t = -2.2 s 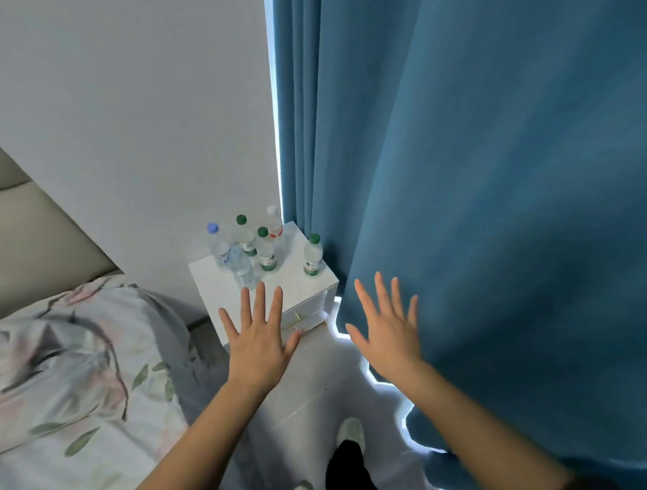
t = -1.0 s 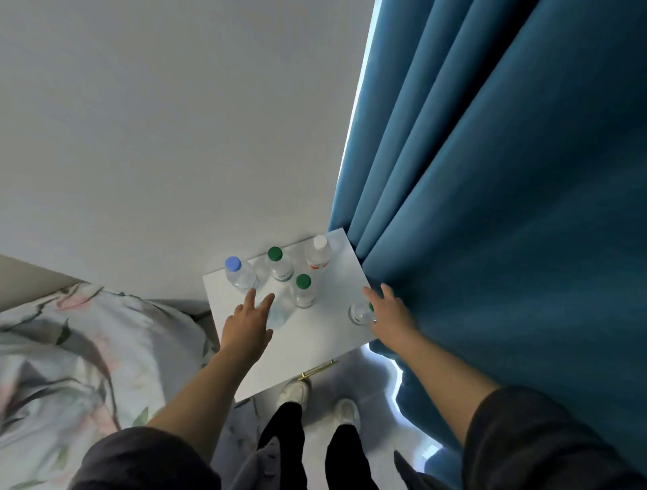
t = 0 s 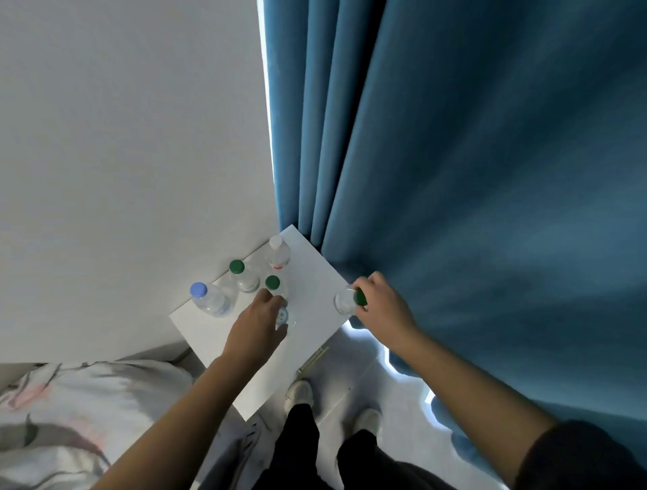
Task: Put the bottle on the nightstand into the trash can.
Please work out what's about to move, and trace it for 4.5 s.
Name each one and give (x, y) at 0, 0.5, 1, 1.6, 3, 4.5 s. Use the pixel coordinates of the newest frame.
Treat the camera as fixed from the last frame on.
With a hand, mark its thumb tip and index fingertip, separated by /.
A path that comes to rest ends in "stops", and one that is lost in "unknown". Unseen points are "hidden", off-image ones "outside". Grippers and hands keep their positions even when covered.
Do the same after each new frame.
clear pale-blue plastic bottle: (281, 316) (391, 350) outside outside outside outside
green-capped water bottle: (349, 300) (442, 367) outside outside outside outside
left hand: (289, 324)/(286, 304) (414, 368)/(422, 342) outside outside outside outside
right hand: (360, 301)/(356, 290) (474, 388)/(470, 362) outside outside outside outside

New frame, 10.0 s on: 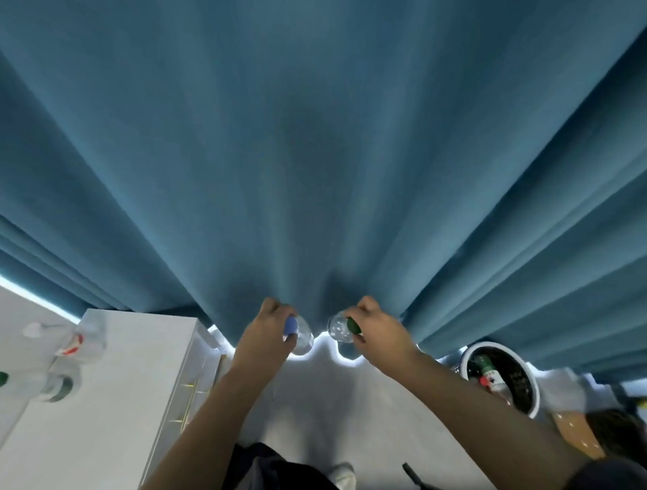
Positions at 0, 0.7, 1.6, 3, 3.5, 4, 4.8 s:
blue-capped water bottle: (298, 334) (453, 349) (557, 351) (483, 376) (492, 371) (495, 382) (495, 382)
green-capped water bottle: (344, 327) (499, 369) (620, 373) (520, 378) (521, 373) (527, 377) (527, 377)
left hand: (289, 335)/(293, 317) (464, 340)/(471, 331) (592, 346)/(581, 339) (502, 402)/(501, 393) (511, 421)/(511, 402) (582, 360)/(545, 330) (544, 361)/(495, 344)
right hand: (358, 331)/(345, 315) (526, 378)/(517, 360) outside/(643, 364) (535, 407)/(527, 386) (539, 420)/(530, 394) (590, 377)/(582, 342) (541, 351)/(527, 304)

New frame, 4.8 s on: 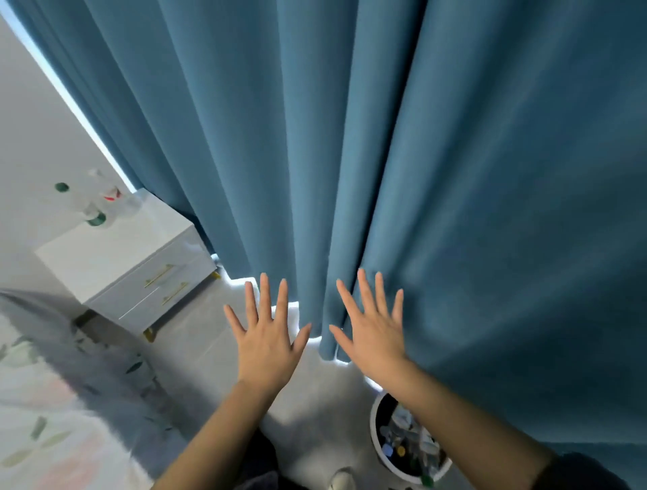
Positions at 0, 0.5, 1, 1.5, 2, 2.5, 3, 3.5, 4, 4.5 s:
green-capped water bottle: (83, 206) (83, 206) (83, 206) (83, 206) (83, 206) (83, 206) (83, 206) (86, 207) (84, 179) (110, 166)
white-capped bottle with red label: (107, 188) (107, 188) (107, 188) (107, 188) (107, 188) (107, 188) (107, 188) (105, 190) (112, 163) (128, 163)
left hand: (308, 322)/(281, 287) (157, 240)/(137, 220) (77, 209)/(58, 199) (63, 193)/(38, 184) (59, 157)/(36, 158) (50, 171)/(23, 154) (66, 191)/(65, 174) (58, 191)/(64, 187) (56, 158)/(62, 152) (86, 140)/(94, 133)
right hand: (331, 327)/(344, 282) (199, 247)/(204, 206) (121, 213)/(122, 177) (101, 190)/(96, 154) (82, 149)/(73, 120) (82, 160)/(64, 138) (99, 174)/(85, 167) (99, 172)/(95, 174) (98, 146)/(95, 144) (114, 142)/(115, 138)

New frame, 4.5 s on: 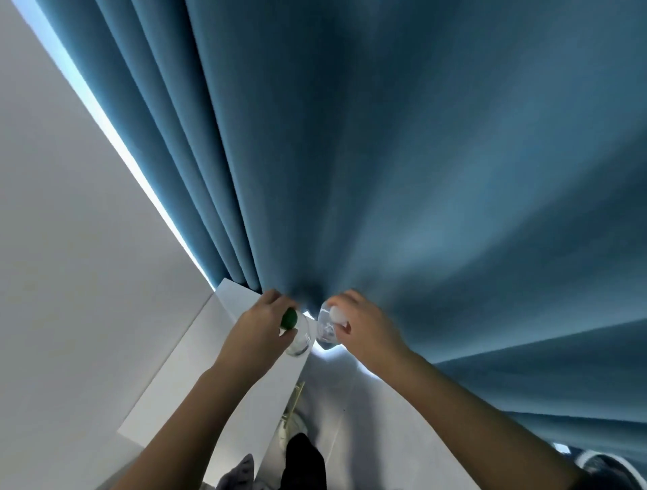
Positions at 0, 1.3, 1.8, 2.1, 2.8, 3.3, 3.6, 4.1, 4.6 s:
green-capped water bottle: (295, 332) outside outside outside outside outside outside (609, 484) (604, 478)
white-capped bottle with red label: (330, 325) outside outside outside outside outside outside outside outside
left hand: (295, 327)/(297, 307) outside outside outside outside outside outside outside outside
right hand: (341, 320)/(328, 304) outside outside outside outside outside outside outside outside

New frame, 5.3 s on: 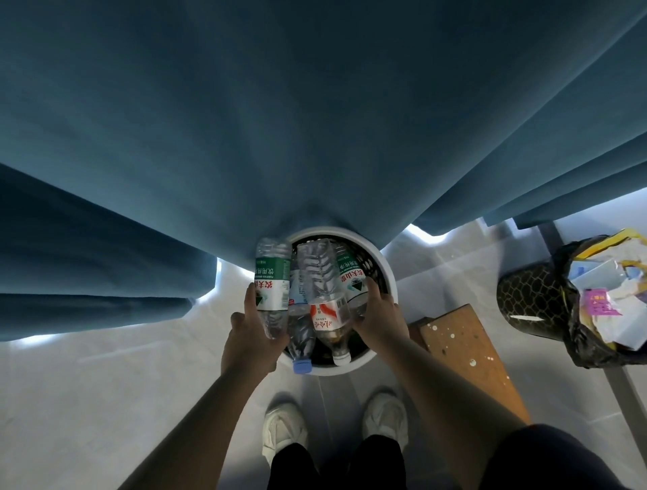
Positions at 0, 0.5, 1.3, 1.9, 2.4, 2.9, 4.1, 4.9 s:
clear pale-blue plastic bottle: hidden hidden hidden hidden hidden (305, 333) (451, 274) (467, 273)
blue-capped water bottle: (299, 321) (299, 321) (299, 321) (289, 292) (290, 297) (280, 310) (432, 246) (456, 247)
green-capped water bottle: (353, 283) (366, 287) (375, 338) (375, 338) (375, 338) (370, 310) (547, 248) (557, 253)
green-capped water bottle: (272, 288) (295, 301) (344, 281) (336, 288) (338, 290) (338, 292) (490, 230) (500, 233)
white-capped bottle with red label: (326, 303) (326, 303) (326, 303) (326, 303) (326, 303) (314, 297) (461, 239) (480, 244)
white-rimmed perforated trash basket: (327, 301) (327, 301) (327, 301) (327, 301) (327, 301) (325, 300) (468, 239) (481, 243)
left hand: (296, 324)/(257, 284) (314, 339)/(280, 288) (348, 304)/(330, 273) (295, 313)/(282, 289) (301, 324)/(279, 291) (273, 297)/(259, 300) (412, 249)/(416, 248) (435, 241)/(432, 240)
right hand: (343, 314)/(365, 276) (365, 313)/(383, 286) (340, 280)/(359, 255) (336, 275)/(353, 249) (336, 278)/(349, 253) (385, 299)/(386, 298) (549, 251)/(536, 240) (563, 311)/(544, 318)

